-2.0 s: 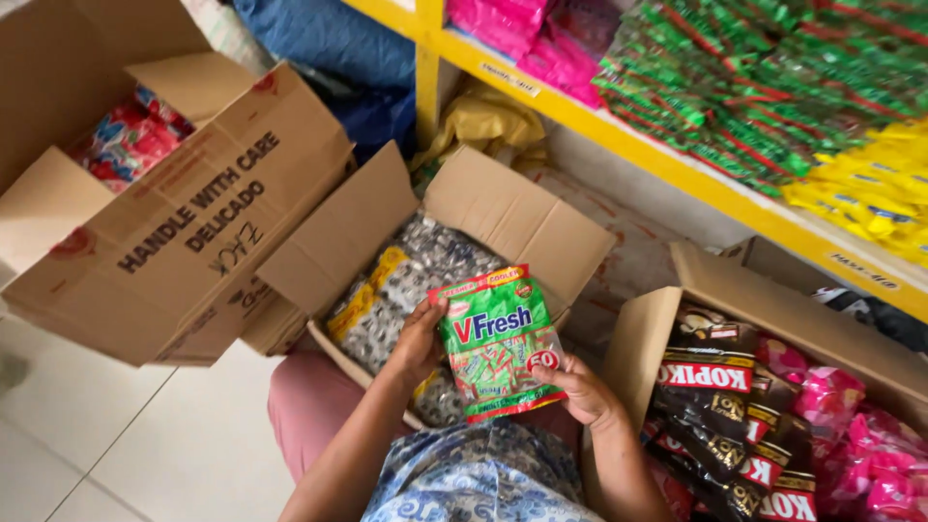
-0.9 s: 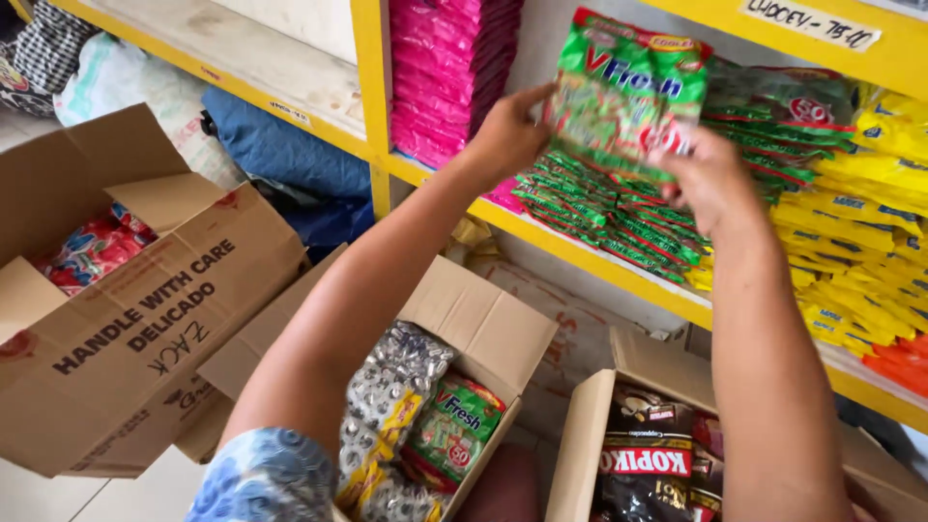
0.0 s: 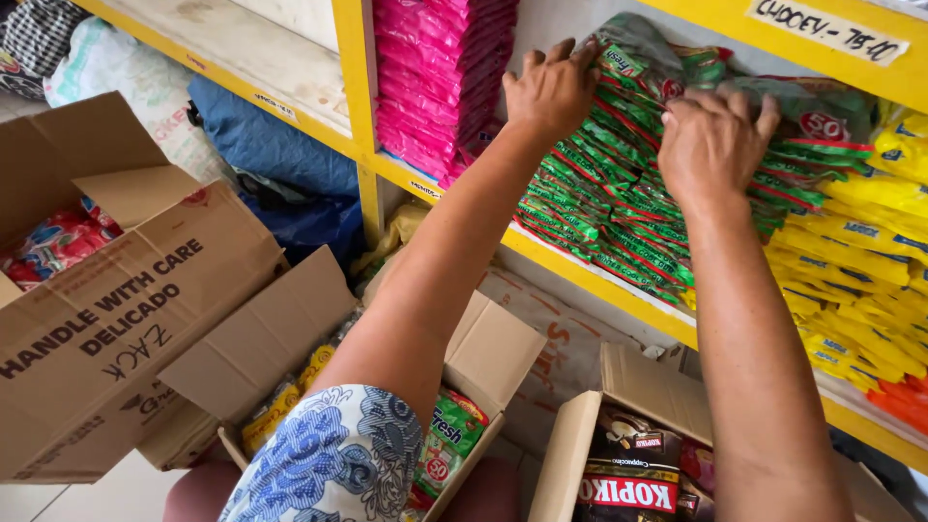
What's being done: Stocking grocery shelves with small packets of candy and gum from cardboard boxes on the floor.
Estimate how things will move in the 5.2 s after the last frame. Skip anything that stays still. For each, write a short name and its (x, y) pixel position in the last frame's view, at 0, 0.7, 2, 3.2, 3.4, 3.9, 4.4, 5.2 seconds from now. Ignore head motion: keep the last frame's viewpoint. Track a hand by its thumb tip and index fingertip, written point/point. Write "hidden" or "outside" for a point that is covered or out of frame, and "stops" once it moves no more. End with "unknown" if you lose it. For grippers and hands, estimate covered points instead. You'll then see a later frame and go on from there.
green VFresh gum packet: (444, 441) (444, 441) (444, 441) (436, 396) (431, 393) (436, 400) (418, 428) (383, 413)
left hand: (597, 73)/(595, 40) (543, 184)/(550, 146) (410, 473)/(417, 466) (409, 480)/(417, 466) (429, 441)/(433, 430) (432, 429)/(441, 432) (417, 462)/(418, 466) (368, 436)/(382, 420)
right hand: (677, 122)/(675, 119) (646, 166)/(675, 114) (447, 445)/(449, 449) (458, 412)/(453, 411) (459, 416)/(456, 413) (450, 425)/(450, 424) (449, 450)/(442, 463) (447, 449)/(442, 437)

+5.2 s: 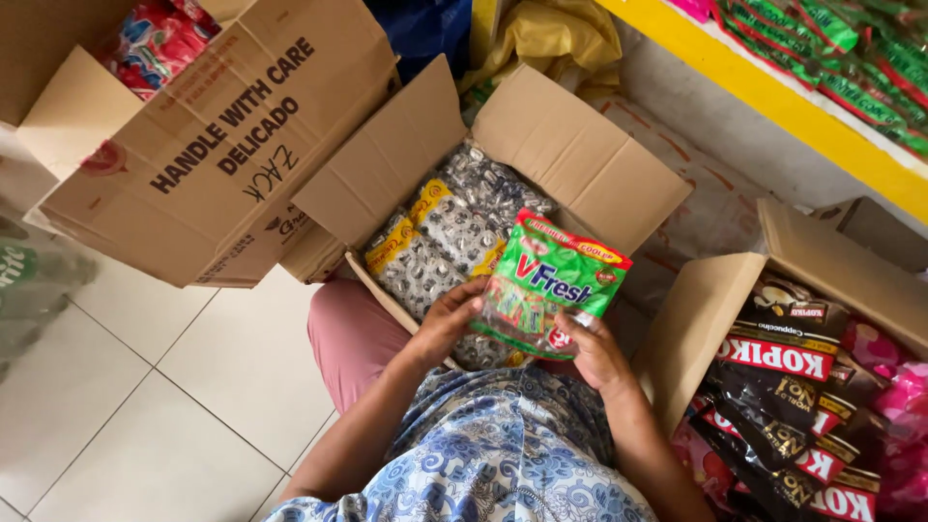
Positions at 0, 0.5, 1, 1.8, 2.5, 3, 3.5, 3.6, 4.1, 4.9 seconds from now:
green VFresh gum packet: (551, 287) (544, 316) (542, 320) (583, 268) (864, 47) outside outside outside outside hidden
left hand: (481, 300)/(491, 285) (497, 310)/(499, 302) (509, 263)/(514, 266) (515, 255)/(522, 233) (718, 54)/(726, 33) outside outside outside outside outside
right hand: (561, 317)/(553, 304) (600, 295)/(581, 275) (612, 276)/(591, 277) (609, 292)/(591, 280) (856, 165)/(857, 85) outside outside outside outside (864, 44)/outside

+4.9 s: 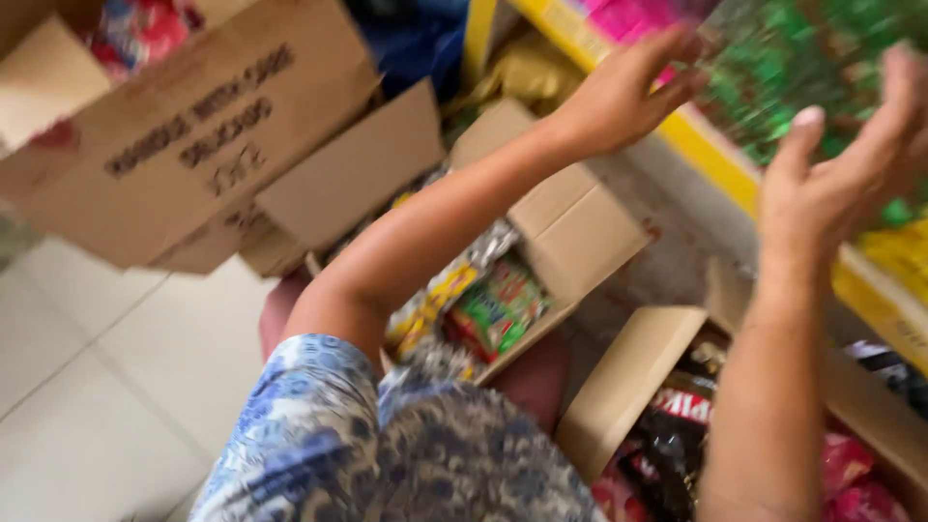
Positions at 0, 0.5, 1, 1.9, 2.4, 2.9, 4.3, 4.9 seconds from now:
green VFresh gum packet: (497, 309) (497, 309) (497, 309) (507, 297) (509, 297) (492, 299) (488, 277) (846, 171)
left hand: (710, 66)/(706, 39) (482, 349)/(493, 331) (474, 334)/(478, 324) (472, 345)/(470, 346) (465, 346)/(462, 343) (476, 368)/(469, 339) (443, 314)/(451, 290) (696, 210)/(717, 169)
right hand: (811, 135)/(879, 70) (493, 332)/(494, 319) (494, 334)/(496, 335) (504, 347)/(508, 348) (496, 330)/(497, 334) (458, 317)/(461, 324) (504, 346)/(512, 314) (806, 292)/(854, 237)

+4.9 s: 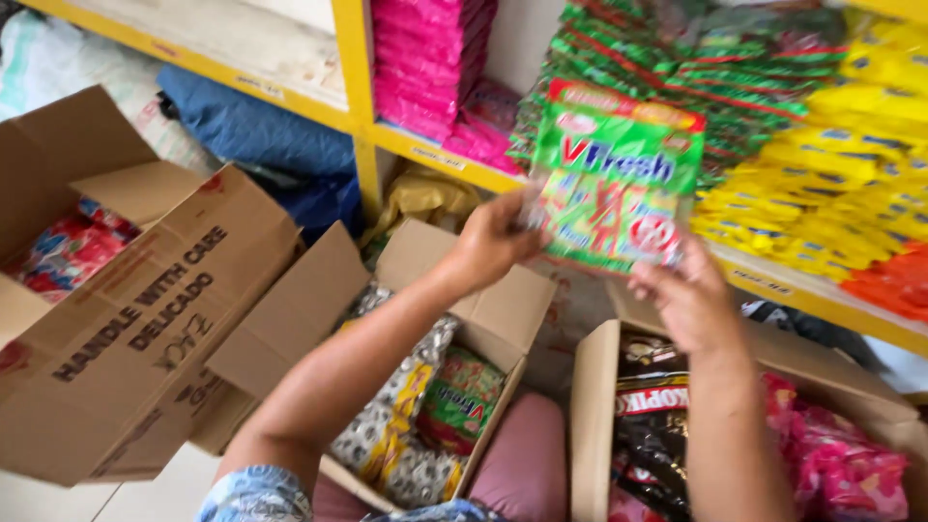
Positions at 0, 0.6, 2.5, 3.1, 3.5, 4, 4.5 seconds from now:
green VFresh gum packet: (615, 180) (715, 48) hidden hidden hidden hidden hidden
green VFresh gum packet: (461, 399) (461, 399) (461, 399) (461, 399) (458, 364) (462, 363) (466, 362)
left hand: (545, 236)/(548, 204) (666, 46)/outside (590, 250)/(589, 245) (458, 426)/(453, 422) (449, 425)/(448, 420) stops
right hand: (642, 267)/(654, 220) (749, 84)/(752, 70) (627, 238)/(630, 235) (468, 387)/(463, 387) (466, 401)/(471, 398) (466, 381)/(467, 384) (479, 379)/(478, 378)

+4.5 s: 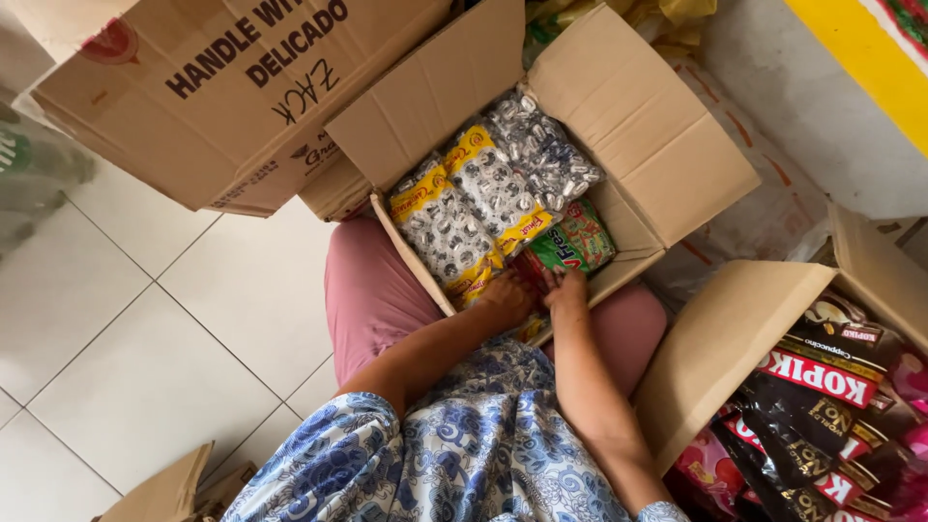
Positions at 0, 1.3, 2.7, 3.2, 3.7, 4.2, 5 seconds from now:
green VFresh gum packet: (567, 246) (583, 289) (564, 255) (591, 240) (618, 244) outside outside
left hand: (527, 306)/(525, 298) (540, 317)/(542, 328) (491, 216)/(489, 218) (515, 234)/(514, 231) (527, 248)/(521, 239) (677, 161)/(676, 136) outside
right hand: (566, 264)/(565, 261) (619, 304)/(618, 276) (644, 280)/(637, 273) (640, 288)/(614, 260) (617, 309)/(636, 260) (829, 249)/(878, 194) outside

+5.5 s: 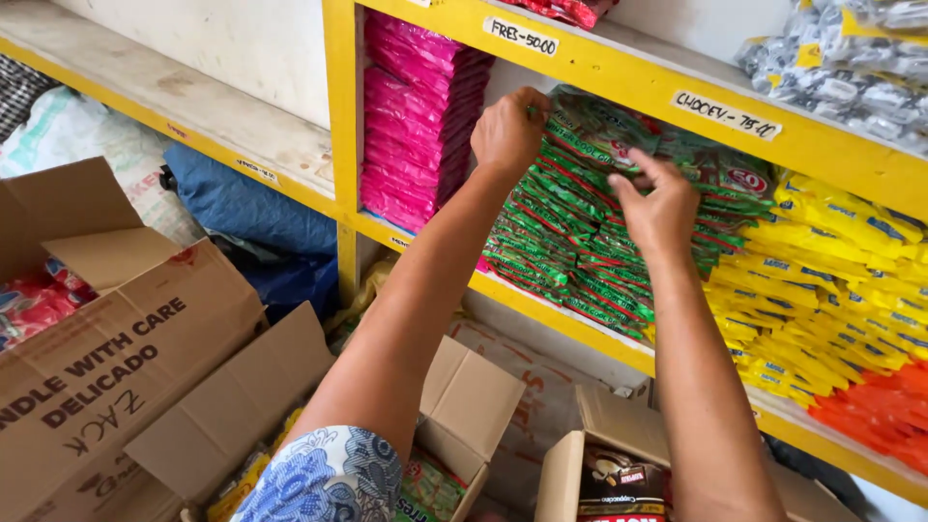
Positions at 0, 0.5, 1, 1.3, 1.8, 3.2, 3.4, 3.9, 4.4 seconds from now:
green VFresh gum packet: (426, 490) (426, 490) (426, 490) (426, 490) (426, 490) (443, 466) (441, 466) (411, 480) outside
left hand: (541, 116)/(545, 108) (528, 121)/(541, 116) (548, 153)/(544, 134) (500, 302)/(503, 291) outside outside outside (382, 518)/(390, 505) (378, 498)/(385, 482)
right hand: (618, 174)/(631, 153) (621, 176)/(620, 168) (625, 208)/(644, 162) (561, 310)/(557, 293) (427, 497)/(424, 497) (463, 475)/(455, 476) (462, 471)/(455, 479) (442, 486)/(452, 479) (449, 518)/(430, 499)

